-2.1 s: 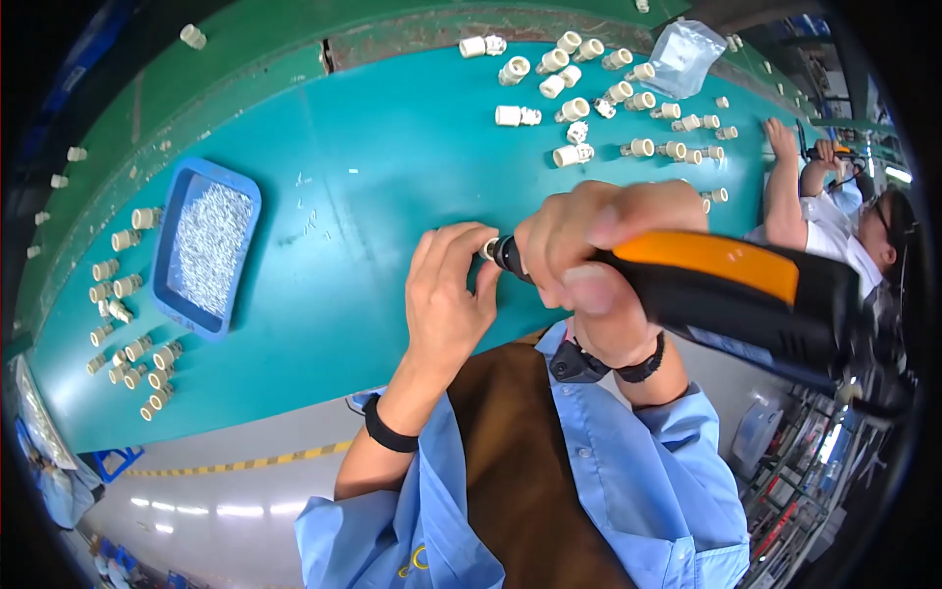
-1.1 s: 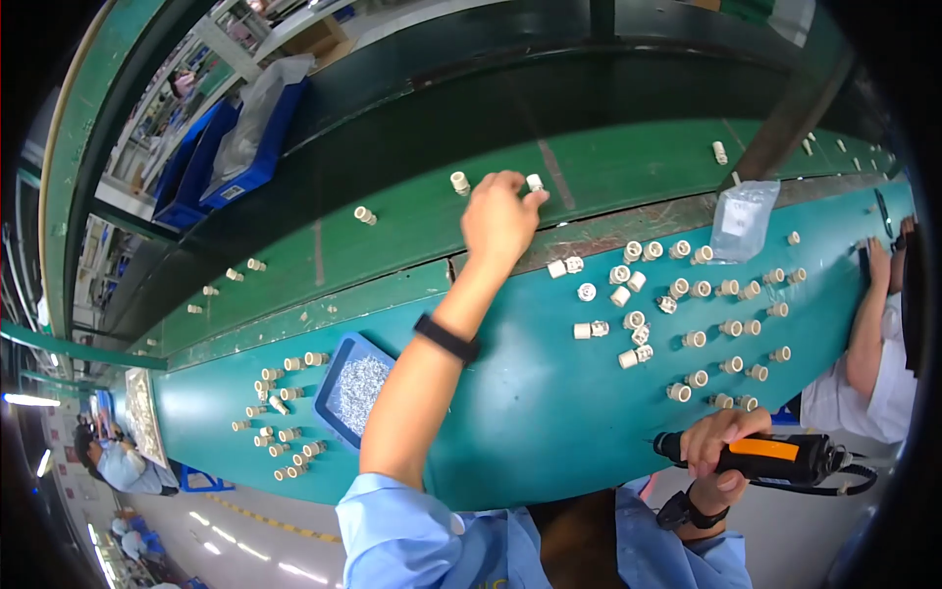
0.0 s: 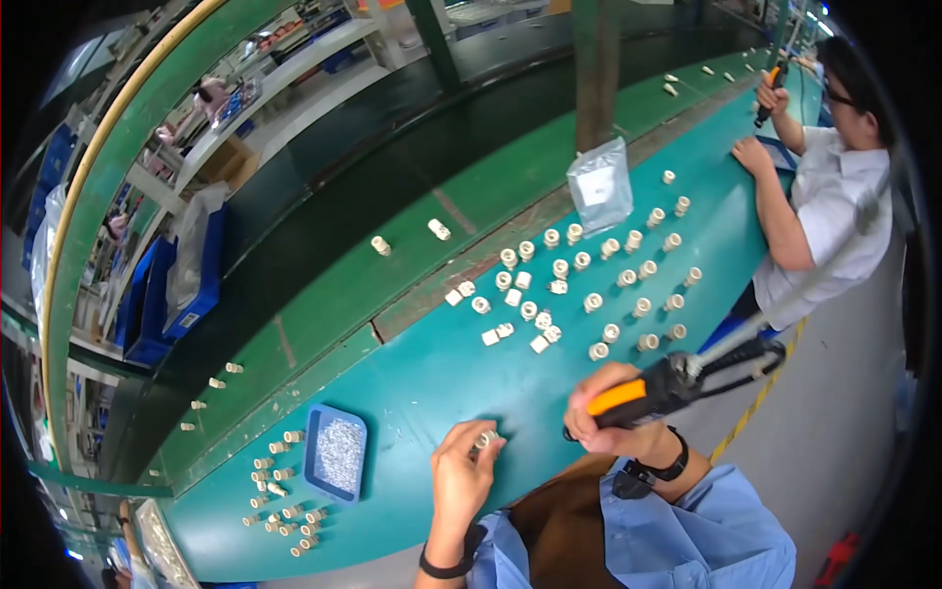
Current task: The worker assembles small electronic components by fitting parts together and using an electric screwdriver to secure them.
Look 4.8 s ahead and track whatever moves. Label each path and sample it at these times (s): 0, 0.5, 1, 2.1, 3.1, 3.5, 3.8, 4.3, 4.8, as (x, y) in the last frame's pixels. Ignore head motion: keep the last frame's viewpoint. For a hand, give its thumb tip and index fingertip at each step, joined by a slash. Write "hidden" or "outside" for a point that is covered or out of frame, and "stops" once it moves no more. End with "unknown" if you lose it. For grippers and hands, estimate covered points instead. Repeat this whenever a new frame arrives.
black and orange electric screwdriver: (640, 398) (639, 402) (581, 426) (383, 424) (477, 408) (536, 415) (550, 427) (537, 439) (534, 447)
cream plastic lamp socket: (484, 439) (503, 410) (498, 416) stops
left hand: (500, 440)/(493, 427) (521, 405)/(509, 386) (443, 450)/(407, 430) (446, 447)/(399, 432) (449, 446)/(410, 430) (487, 434)/(473, 424) (493, 431)/(482, 430) (504, 435)/(490, 436) (511, 442)/(498, 444)
right hand: (585, 448)/(580, 400) (598, 442)/(580, 382) (582, 447)/(555, 389) (381, 427)/(370, 379) (480, 397)/(457, 346) (533, 411)/(512, 349) (574, 424)/(531, 376) (565, 459)/(521, 405) (545, 465)/(512, 399)

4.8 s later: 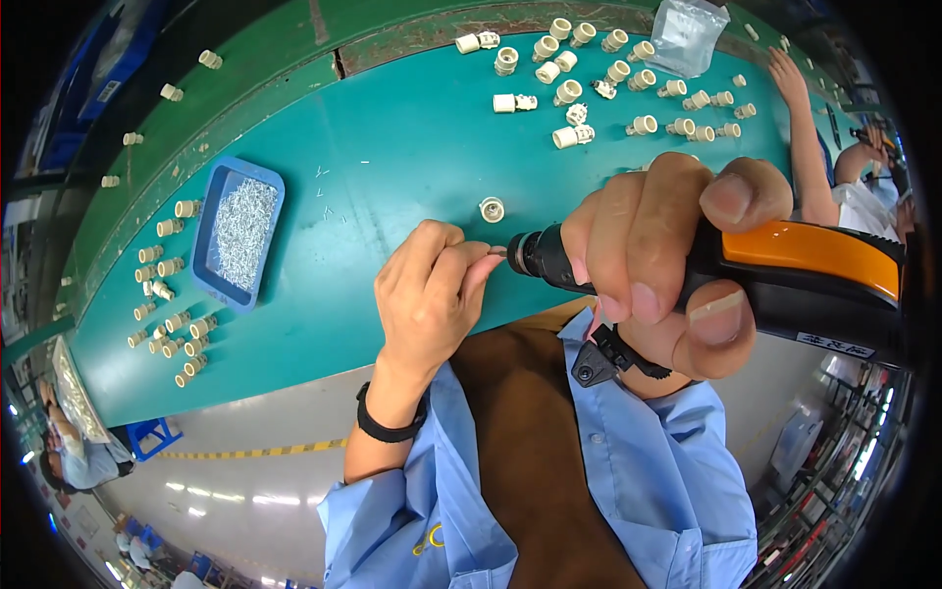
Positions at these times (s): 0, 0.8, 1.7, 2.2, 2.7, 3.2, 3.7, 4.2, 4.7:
black and orange electric screwdriver: (729, 272) (690, 192) (629, 142) (725, 242) (710, 246) (699, 206) (655, 162) (610, 161) (799, 254)
left hand: (493, 255)/(479, 252) (508, 218)/(486, 230) (504, 216)/(486, 227) (504, 239)/(483, 239) (511, 245)/(493, 241) (505, 221)/(486, 201) (497, 229)/(488, 204) (498, 232)/(490, 202) (502, 221)/(492, 202)
right hand: (717, 319)/(724, 146) (651, 190)/(641, 71) (643, 196)/(639, 87) (723, 276)/(713, 143) (710, 277)/(699, 142) (709, 263)/(695, 113) (609, 230)/(616, 92) (553, 192)/(572, 123) (789, 351)/(781, 178)

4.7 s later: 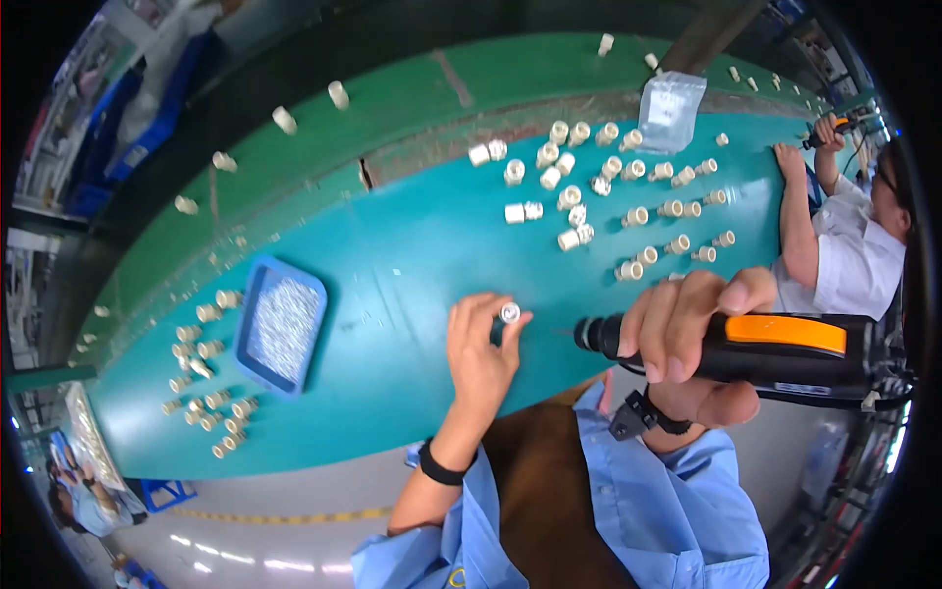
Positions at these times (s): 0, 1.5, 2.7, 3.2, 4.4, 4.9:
black and orange electric screwdriver: (736, 350) (688, 329) (695, 348) (688, 330) (699, 345) (706, 342)
cream plastic lamp socket: (509, 312) (592, 70) stops
cream plastic lamp socket: (284, 119) (317, 97) (500, 307) stops
left hand: (517, 319)/(508, 305) (330, 102)/(325, 102) (481, 329)/(459, 297) (291, 308)/(290, 294) (391, 269)/(389, 265) (427, 257)/(425, 251)
right hand: (730, 419)/(724, 295) (685, 374)/(648, 304) (717, 389)/(660, 295) (717, 373)/(663, 281) (718, 393)/(671, 301) (717, 394)/(664, 305)

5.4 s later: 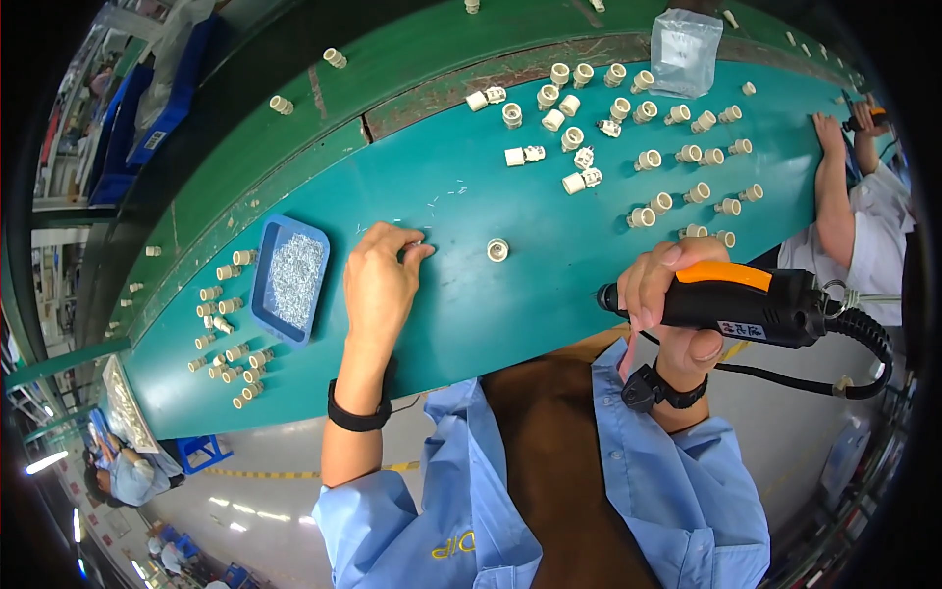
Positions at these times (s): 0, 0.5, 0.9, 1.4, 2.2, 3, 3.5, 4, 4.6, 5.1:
black and orange electric screwdriver: (717, 302) (716, 314) (692, 275) (552, 132) (559, 123) (581, 166) (594, 171) (634, 259) (647, 301) (656, 290)
small silver screw: hidden hidden hidden hidden hidden (474, 215) (463, 219) (469, 269) (480, 280) (472, 257)
left hand: (419, 245)/(415, 238) (378, 279)/(378, 264) (443, 305)/(431, 286) (448, 240)/(430, 207) (484, 230)/(454, 191) (463, 225)/(458, 215) (453, 228)/(452, 215) (434, 262)/(453, 259) (448, 277)/(467, 274) (496, 307)/(495, 307)
right hand: (722, 365)/(667, 249) (729, 381)/(675, 263) (761, 385)/(701, 187) (527, 133)/(506, 74) (555, 127)/(529, 63) (595, 174)/(571, 74) (636, 201)/(582, 82) (754, 361)/(732, 176) (743, 433)/(752, 266) (759, 407)/(764, 226)

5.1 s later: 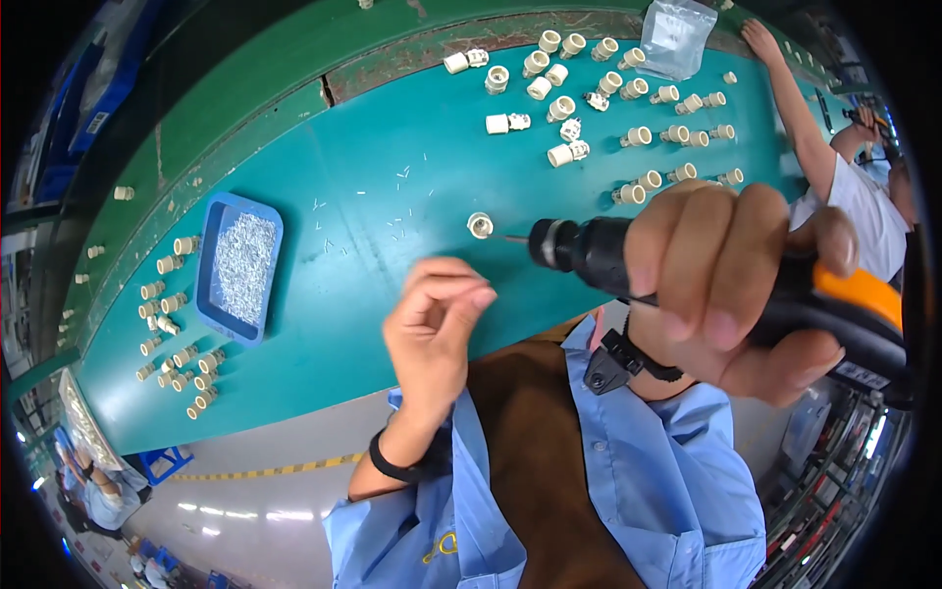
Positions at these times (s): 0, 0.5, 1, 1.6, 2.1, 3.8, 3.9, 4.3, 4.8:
black and orange electric screwdriver: (729, 284) (688, 255) (649, 191) (615, 179) (695, 255) (647, 204) (638, 202) (609, 207) (608, 211)
left hand: (484, 292)/(483, 292) (494, 236)/(478, 246) (488, 235)/(472, 246) (492, 232)/(476, 244) (492, 252)/(483, 247) (487, 243)/(485, 215) unknown
right hand: (815, 400)/(854, 238) (718, 327)/(681, 143) (598, 211)/(564, 79) (511, 194)/(514, 122) (755, 293)/(707, 144) (576, 175)/(541, 55) (570, 194)/(535, 68) (570, 240)/(536, 106) (589, 265)/(560, 134)

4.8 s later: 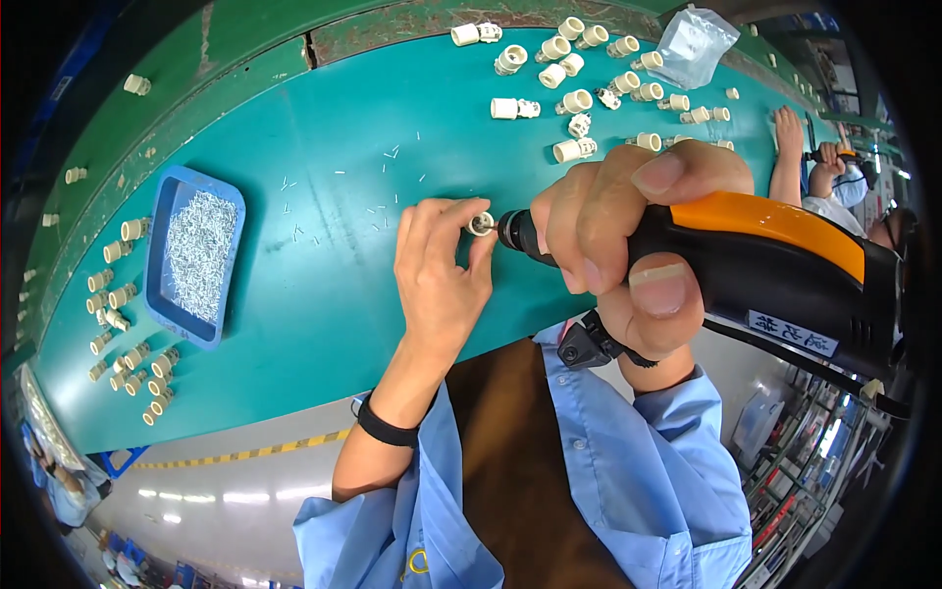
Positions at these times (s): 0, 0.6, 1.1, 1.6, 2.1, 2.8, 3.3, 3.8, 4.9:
black and orange electric screwdriver: (706, 265) (698, 264) (624, 285) (570, 270) (555, 281) (773, 364) (783, 314) (768, 294) (771, 347)
cream plastic lamp socket: (481, 224) (482, 223) (486, 226) (495, 231) (501, 237) (471, 253) outside hidden outside
cream plastic lamp socket: (137, 85) (137, 85) (137, 85) (137, 85) (137, 85) (137, 85) (137, 85) (137, 85) (493, 349)
left hand: (484, 234)/(481, 205) (482, 233)/(484, 204) (494, 237)/(488, 204) (501, 237)/(490, 209) (502, 237)/(489, 211) (471, 256)/(458, 233) outside outside (445, 288)/(447, 255)
right hand: (663, 314)/(671, 161) (600, 258)/(626, 145) (599, 358)/(694, 270) (615, 378)/(671, 233) (589, 389)/(620, 264) (731, 408)/(759, 305) (742, 344)/(758, 266) (720, 348)/(750, 265) (751, 372)/(757, 276)

